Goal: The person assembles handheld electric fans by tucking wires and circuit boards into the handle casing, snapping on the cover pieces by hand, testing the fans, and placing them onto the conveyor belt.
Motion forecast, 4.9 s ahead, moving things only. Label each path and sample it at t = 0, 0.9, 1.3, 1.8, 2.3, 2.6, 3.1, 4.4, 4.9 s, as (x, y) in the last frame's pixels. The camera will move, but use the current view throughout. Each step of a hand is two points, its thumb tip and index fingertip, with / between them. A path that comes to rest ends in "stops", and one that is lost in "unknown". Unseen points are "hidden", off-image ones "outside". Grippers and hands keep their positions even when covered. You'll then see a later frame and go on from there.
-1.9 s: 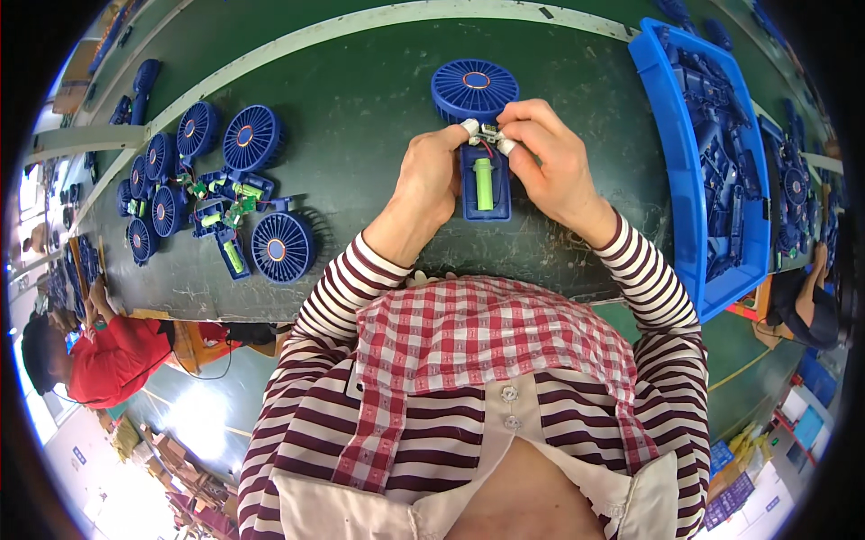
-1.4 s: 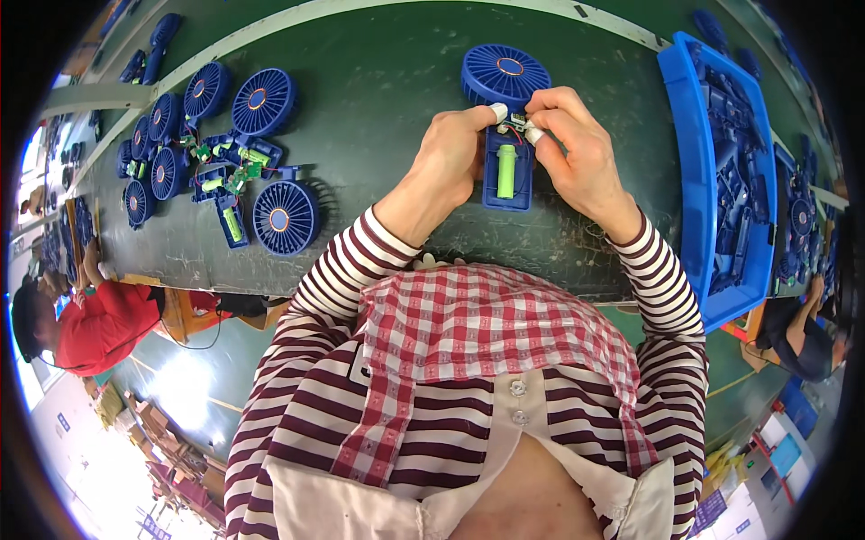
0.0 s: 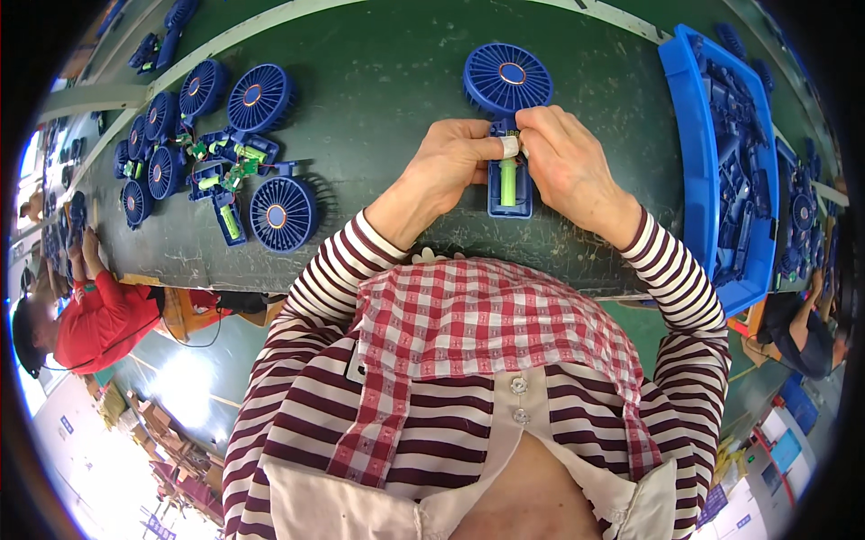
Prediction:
blue handheld fan with green battery: (507, 115) (511, 122) (511, 127) (509, 127) (506, 124) (500, 116) (507, 104) (495, 115) (487, 117)
left hand: (513, 138)/(518, 140) (515, 162)/(518, 145) (513, 171)/(517, 150) (511, 138)/(517, 144) (514, 142)/(516, 142) (510, 134)/(512, 130) (511, 129)/(512, 103) (494, 132)/(506, 134) (495, 128)/(501, 131)
right hand: (538, 153)/(530, 140) (536, 156)/(531, 145) (535, 162)/(531, 150) (528, 165)/(531, 155) (533, 156)/(530, 148) (533, 150)/(530, 142) (514, 166)/(523, 132) (744, 220)/(752, 216) (728, 225)/(737, 236)

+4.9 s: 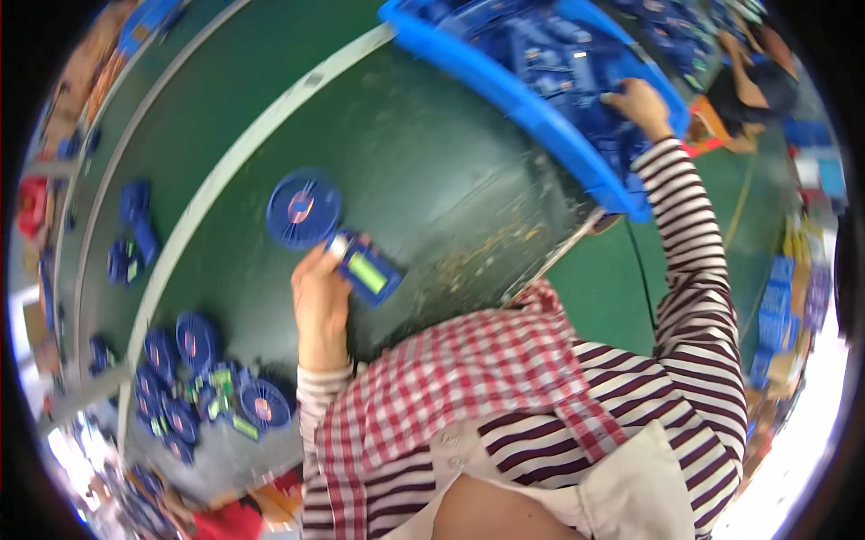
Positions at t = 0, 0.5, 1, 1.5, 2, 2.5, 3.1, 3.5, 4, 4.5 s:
blue handheld fan with green battery: (328, 236) (338, 228) (335, 229) (335, 223) (333, 222) (336, 224) (306, 221) (305, 223) (315, 218) (314, 215)
blue plastic handle cover: hidden hidden (530, 69) (366, 251) (361, 251) (369, 252) (352, 240) (351, 247) (359, 242) (357, 237)
left hand: (338, 241)/(349, 234) (347, 234)/(358, 231) (341, 230)/(356, 226) (316, 223)/(350, 221) (314, 220)/(347, 220) (345, 222)/(361, 226) (313, 226)/(329, 210) (315, 230)/(325, 212) (325, 227)/(333, 208) (346, 224)/(340, 203)
right hand: (608, 96)/(625, 95) (618, 97)/(634, 82) (533, 108)/(545, 65) (378, 276)/(367, 218) (371, 273)/(362, 219) (370, 273)/(365, 222) (360, 268)/(366, 232) (351, 266)/(362, 257) (350, 263)/(348, 244) (355, 252)/(350, 238)

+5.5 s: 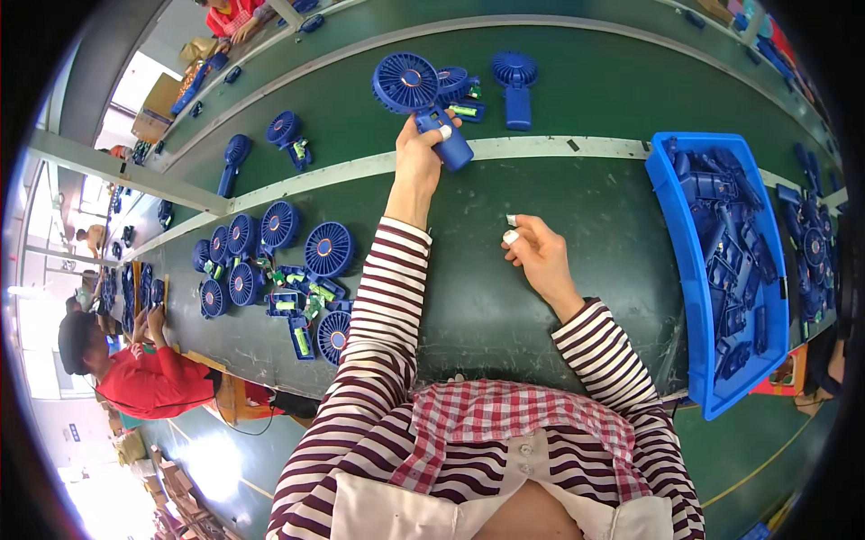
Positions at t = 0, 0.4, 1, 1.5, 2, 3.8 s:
blue handheld fan with green battery: (423, 108) (502, 164) (504, 176) (513, 172) (528, 169) (538, 356)
blue plastic handle cover: (445, 139) (516, 205) (517, 216) (523, 213) (533, 215) (529, 388)
left hand: (446, 133)/(439, 105) (513, 194)/(516, 164) (518, 199)/(519, 183) (528, 199)/(524, 179) (542, 212)/(529, 175) (522, 392)/(544, 366)
right hand: (511, 236)/(511, 221) (518, 223)/(520, 202) (515, 231)/(520, 209) (522, 227)/(521, 207) (545, 224)/(522, 211) (547, 278)/(552, 293)

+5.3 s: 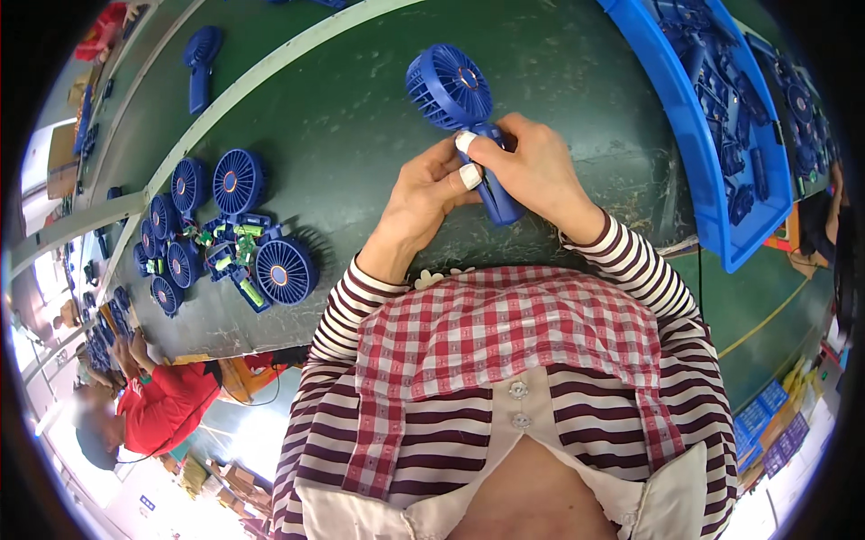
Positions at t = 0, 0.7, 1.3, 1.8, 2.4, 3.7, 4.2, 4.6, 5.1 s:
blue handheld fan with green battery: (470, 127) (455, 130) (444, 138) (448, 138) (449, 141) (455, 149) (450, 143) (453, 143) (460, 138)
blue plastic handle cover: (495, 180) (507, 141) (557, 131) (557, 131) (557, 131) (557, 131) (557, 131) (555, 130) (560, 142)
left hand: (477, 167)/(483, 139) (461, 167)/(473, 138) (451, 163)/(459, 148) (454, 161)/(461, 149) (454, 158)/(463, 154) (458, 167)/(468, 162) (451, 160)/(464, 161) (452, 158)/(471, 156) (446, 134)/(473, 144)
right hand: (469, 144)/(497, 145) (483, 141)/(512, 118) (485, 156)/(480, 147) (487, 158)/(477, 147) (488, 159)/(475, 148) (487, 177)/(483, 165) (528, 158)/(523, 133) (565, 157)/(578, 112) (561, 165)/(577, 117)

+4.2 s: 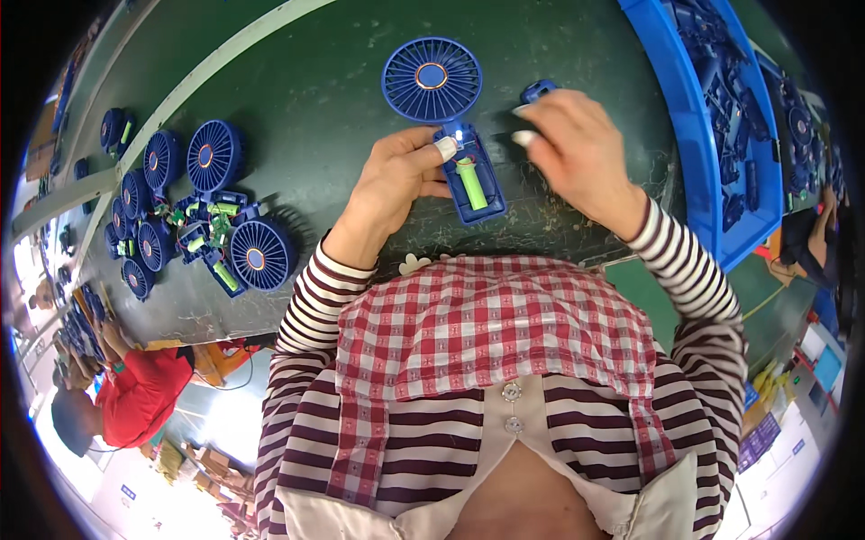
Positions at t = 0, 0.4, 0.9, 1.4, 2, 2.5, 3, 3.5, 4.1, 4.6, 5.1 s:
blue handheld fan with green battery: (449, 123) (453, 123) (462, 119) (462, 113) (465, 112) (464, 114) (457, 115) (455, 103) stops
blue plastic handle cover: (546, 97) (559, 120) (565, 133) (489, 160) (490, 160) (492, 162) (491, 166) (488, 155) (488, 151) (496, 134) (494, 133)
left hand: (450, 141)/(462, 142) (451, 138)/(470, 137) (447, 113)/(474, 126) (438, 104)/(477, 123) (467, 118)/(483, 131) (473, 118)/(485, 127) (465, 119)/(475, 128) (468, 119)/(476, 116) (485, 137)/(483, 108) (471, 114)/(486, 92) (472, 112)/(487, 96)
right hand: (531, 145)/(530, 120) (566, 148)/(586, 105) (565, 157)/(586, 110) (500, 190)/(508, 132) (493, 191)/(506, 131) (494, 217)/(514, 138) (482, 160)/(484, 175) (470, 163)/(469, 157) (476, 164)/(480, 143) (475, 159)/(493, 134) (469, 155)/(483, 125)

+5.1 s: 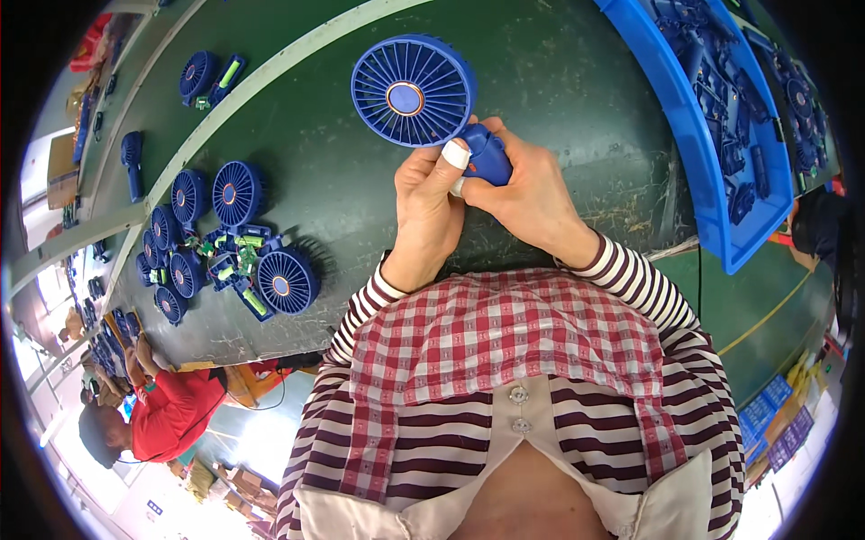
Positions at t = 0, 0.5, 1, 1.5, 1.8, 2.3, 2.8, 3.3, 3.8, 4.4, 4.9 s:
blue handheld fan with green battery: (446, 131) (442, 111) (446, 109) (468, 80) (468, 80) (452, 119) (510, 213) (503, 212) (447, 147) (415, 147) (428, 153)
blue plastic handle cover: (485, 157) (480, 152) (483, 154) (511, 137) (511, 137) (488, 175) (515, 267) (511, 262) (491, 195) (531, 122) (540, 133)
left hand: (459, 141)/(475, 122) (449, 118)/(464, 105) (473, 133)/(469, 105) (413, 104)/(477, 87) (423, 106)/(477, 90) (458, 161)/(479, 122) (507, 289)/(528, 216) (502, 271)/(515, 209) (477, 207)/(462, 146) (436, 186)/(450, 160) (448, 200)/(452, 169)
right hand: (466, 180)/(477, 149) (461, 165)/(473, 144) (471, 167)/(468, 152) (521, 120)/(473, 137) (515, 124)/(470, 138) (504, 139)/(494, 173) (471, 93)/(470, 118) (508, 90)/(497, 99) (460, 187)/(461, 176) (511, 126)/(536, 89) (463, 176)/(459, 168)

